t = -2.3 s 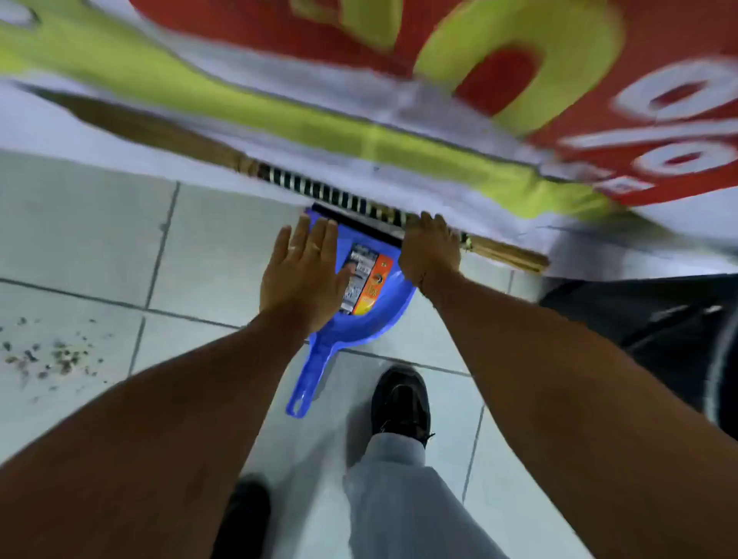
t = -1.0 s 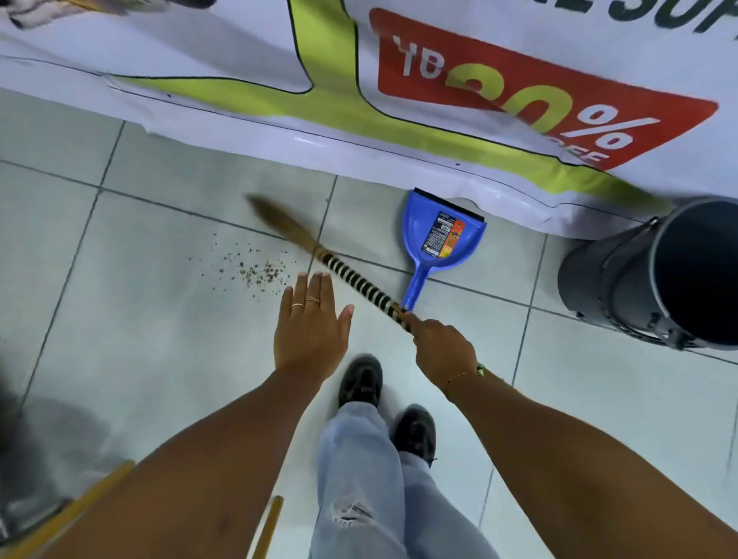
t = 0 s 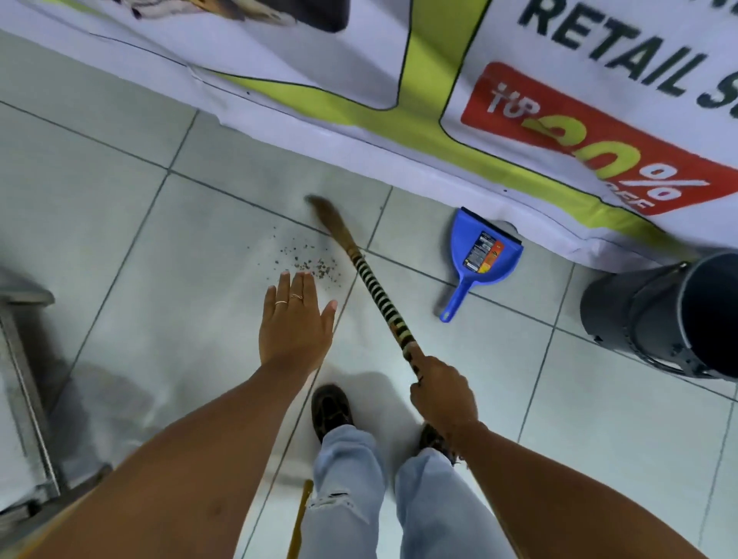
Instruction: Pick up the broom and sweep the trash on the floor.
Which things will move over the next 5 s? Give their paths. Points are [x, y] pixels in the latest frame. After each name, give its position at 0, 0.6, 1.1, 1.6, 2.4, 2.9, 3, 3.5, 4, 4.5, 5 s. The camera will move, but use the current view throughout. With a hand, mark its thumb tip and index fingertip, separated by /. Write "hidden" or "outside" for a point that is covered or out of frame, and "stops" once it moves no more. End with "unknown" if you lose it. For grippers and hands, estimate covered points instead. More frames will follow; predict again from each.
grass broom with striped handle: [381, 297] [359, 216] [346, 154] [304, 190] [197, 318] [276, 362] [270, 366] [327, 375] [385, 282] [413, 321] [347, 403]
left hand: [329, 297]/[302, 268] [349, 253]/[320, 238] [342, 242]/[310, 237] [332, 250]/[300, 244] [206, 348]/[180, 334] [196, 372]/[172, 354] [200, 377]/[175, 360] [260, 370]/[231, 349] [317, 347]/[288, 325] [348, 337]/[321, 312] [295, 356]/[268, 332]
right hand: [418, 369]/[407, 334] [416, 233]/[407, 229] [407, 191]/[395, 181] [355, 181]/[349, 182] [226, 349]/[234, 350] [285, 424]/[283, 416] [289, 439]/[289, 422] [357, 431]/[352, 416] [426, 331]/[422, 317] [446, 390]/[439, 368] [348, 468]/[347, 458]

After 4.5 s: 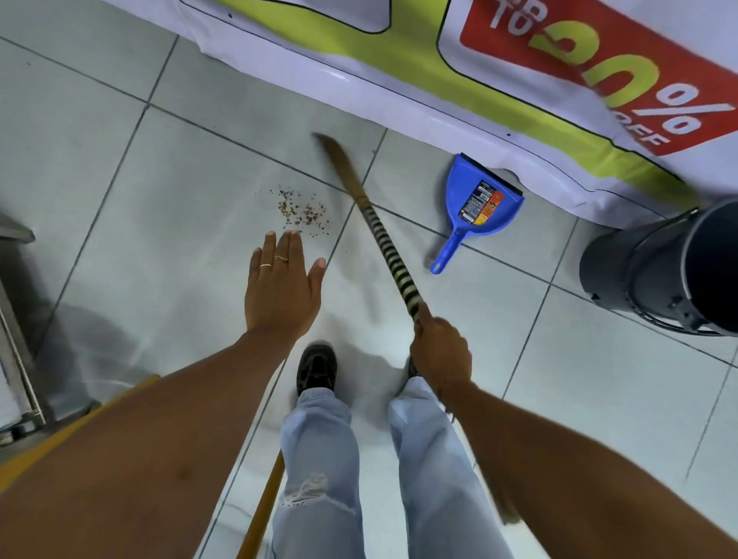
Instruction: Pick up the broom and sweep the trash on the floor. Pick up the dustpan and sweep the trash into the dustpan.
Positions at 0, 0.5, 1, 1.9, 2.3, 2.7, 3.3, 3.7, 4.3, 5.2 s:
grass broom with striped handle: [391, 256] [320, 339] [284, 313] [510, 150] [490, 172] [467, 176] [378, 206] [378, 222] [399, 232] [469, 176]
blue plastic dustpan: [479, 204] [479, 204] [479, 204] [479, 204] [482, 199] [459, 217] [293, 274] [279, 268] [276, 286] [372, 187]
small pile of brown crumbs: [301, 212] [301, 212] [286, 202] [285, 207] [285, 207] [285, 207] [285, 207] [285, 207] [277, 293] [351, 209]
left hand: [315, 261]/[288, 236] [258, 280]/[232, 256] [217, 289]/[189, 262] [482, 226]/[465, 208] [458, 239]/[442, 229] [439, 265]/[422, 255] [286, 325]/[272, 319] [277, 319]/[261, 316] [261, 343]/[252, 336] [354, 257]/[338, 249]
right hand: [422, 327]/[418, 305] [317, 401]/[319, 393] [287, 368]/[292, 361] [563, 198]/[564, 188] [521, 213]/[523, 197] [488, 208]/[493, 195] [392, 228]/[397, 214] [408, 243]/[396, 221] [432, 254]/[418, 233] [493, 215]/[494, 187]

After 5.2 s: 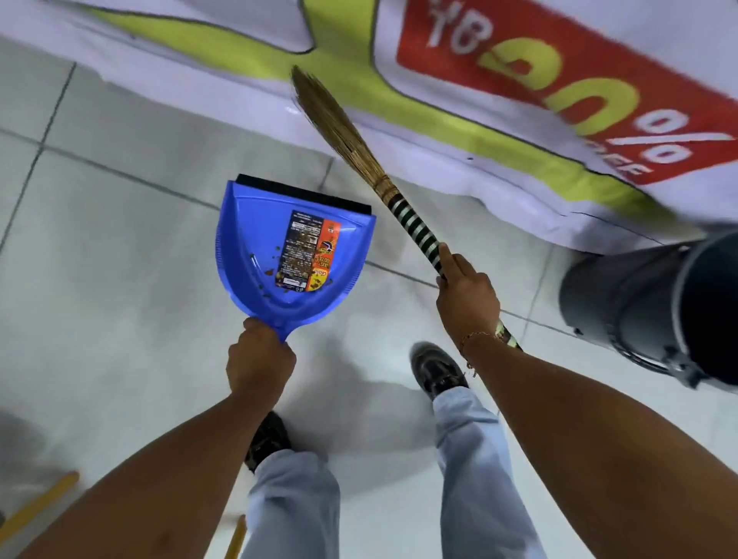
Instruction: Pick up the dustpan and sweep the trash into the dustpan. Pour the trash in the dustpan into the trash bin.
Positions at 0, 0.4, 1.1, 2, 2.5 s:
grass broom with striped handle: [416, 229] [584, 330] [643, 347] [594, 200] [454, 158]
blue plastic dustpan: [293, 254] [567, 253] outside [452, 231] [460, 247]
small pile of brown crumbs: [284, 266] [480, 261] hidden hidden hidden
left hand: [278, 341]/[259, 332] [474, 321]/[461, 296] outside [378, 296]/[374, 288] [427, 299]/[415, 297]
right hand: [449, 277]/[447, 241] [601, 364]/[596, 330] [666, 401]/[661, 366] [640, 237]/[637, 216] [502, 171]/[495, 159]

